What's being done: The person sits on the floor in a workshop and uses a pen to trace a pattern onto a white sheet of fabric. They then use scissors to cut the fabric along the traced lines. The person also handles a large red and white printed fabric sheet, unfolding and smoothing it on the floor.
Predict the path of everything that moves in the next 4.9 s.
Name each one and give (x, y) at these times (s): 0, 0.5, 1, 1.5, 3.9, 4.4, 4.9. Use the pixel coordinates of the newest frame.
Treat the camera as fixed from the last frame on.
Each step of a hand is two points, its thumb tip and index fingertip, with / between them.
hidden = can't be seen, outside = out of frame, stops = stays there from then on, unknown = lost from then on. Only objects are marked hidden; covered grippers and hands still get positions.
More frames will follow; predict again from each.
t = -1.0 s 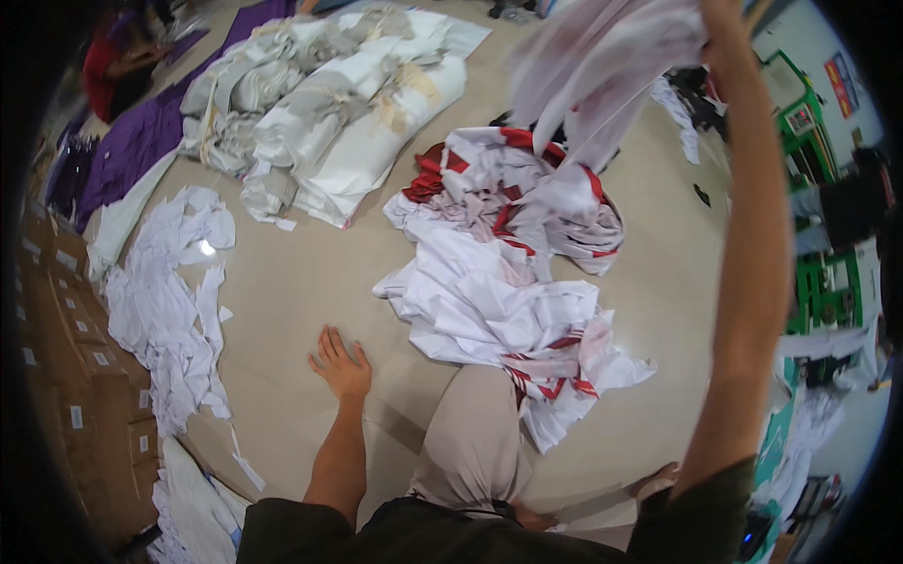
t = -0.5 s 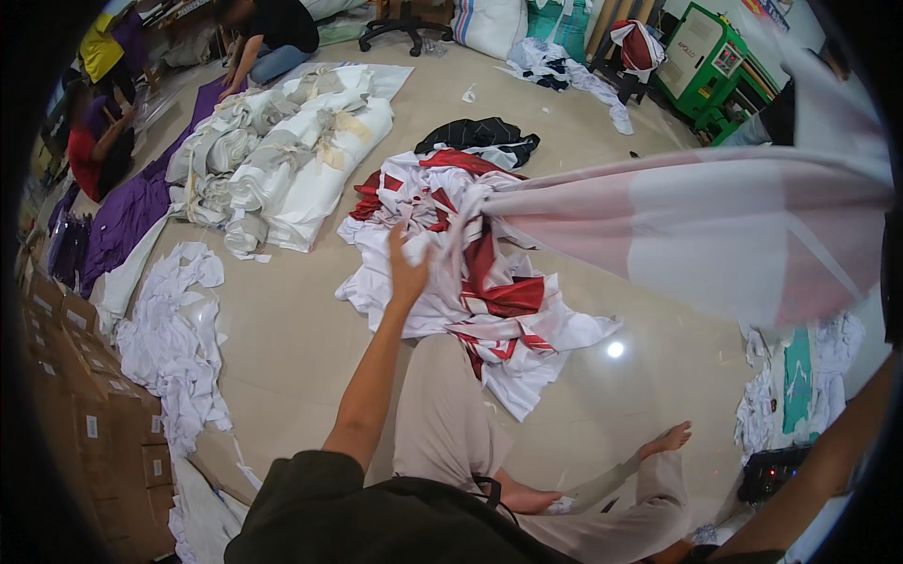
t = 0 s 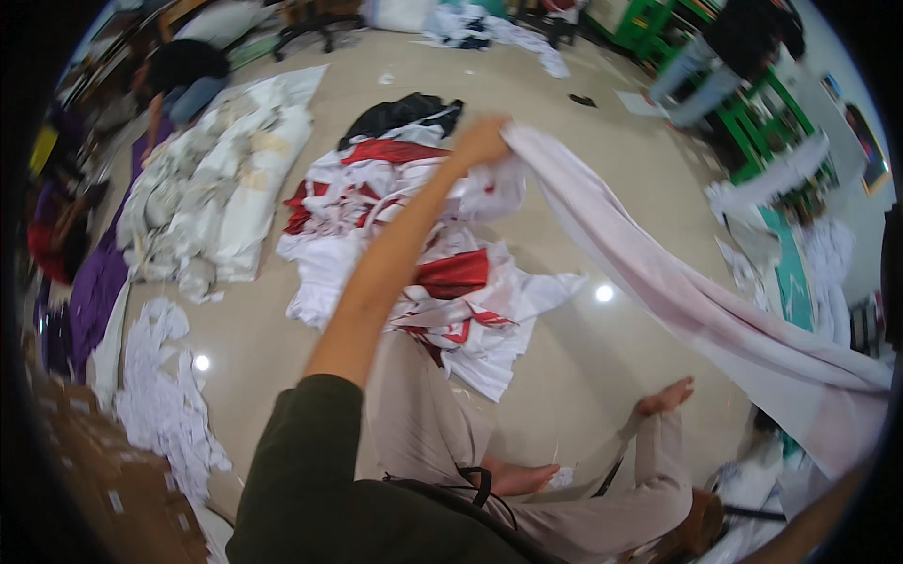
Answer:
large red and white printed fabric sheet: (677, 296) (668, 179) (531, 390) (541, 390) (618, 183) (608, 195) (629, 196)
left hand: (521, 147)/(520, 134) (330, 69)/(321, 72) (402, 314)/(402, 299) (471, 363)/(470, 349) unknown

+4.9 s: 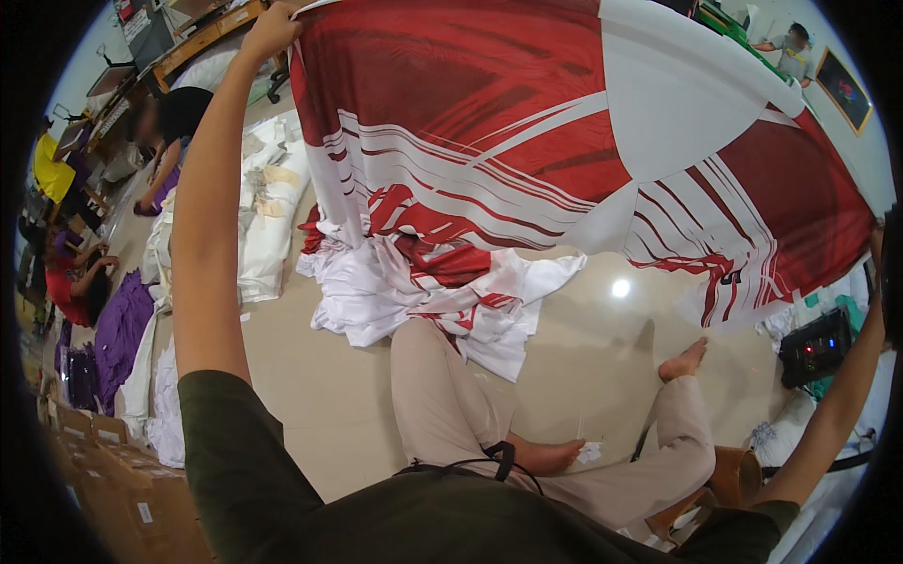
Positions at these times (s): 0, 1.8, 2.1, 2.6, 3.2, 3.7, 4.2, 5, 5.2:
large red and white printed fabric sheet: (593, 162) (640, 302) (650, 292) (626, 274) (631, 270) (643, 283) (617, 283) (619, 301) (616, 295)
pile of red and white fabric: (423, 289) (423, 289) (423, 289) (476, 240) (375, 263) (430, 231) stops
left hand: (301, 21)/(300, 24) (566, 144)/(562, 146) (616, 164)/(607, 143) (494, 295)/(493, 259) (357, 285)/(361, 267) (506, 245)/(504, 224) (478, 268)/(478, 249) (470, 285)/(467, 273) (520, 251)/(523, 244)

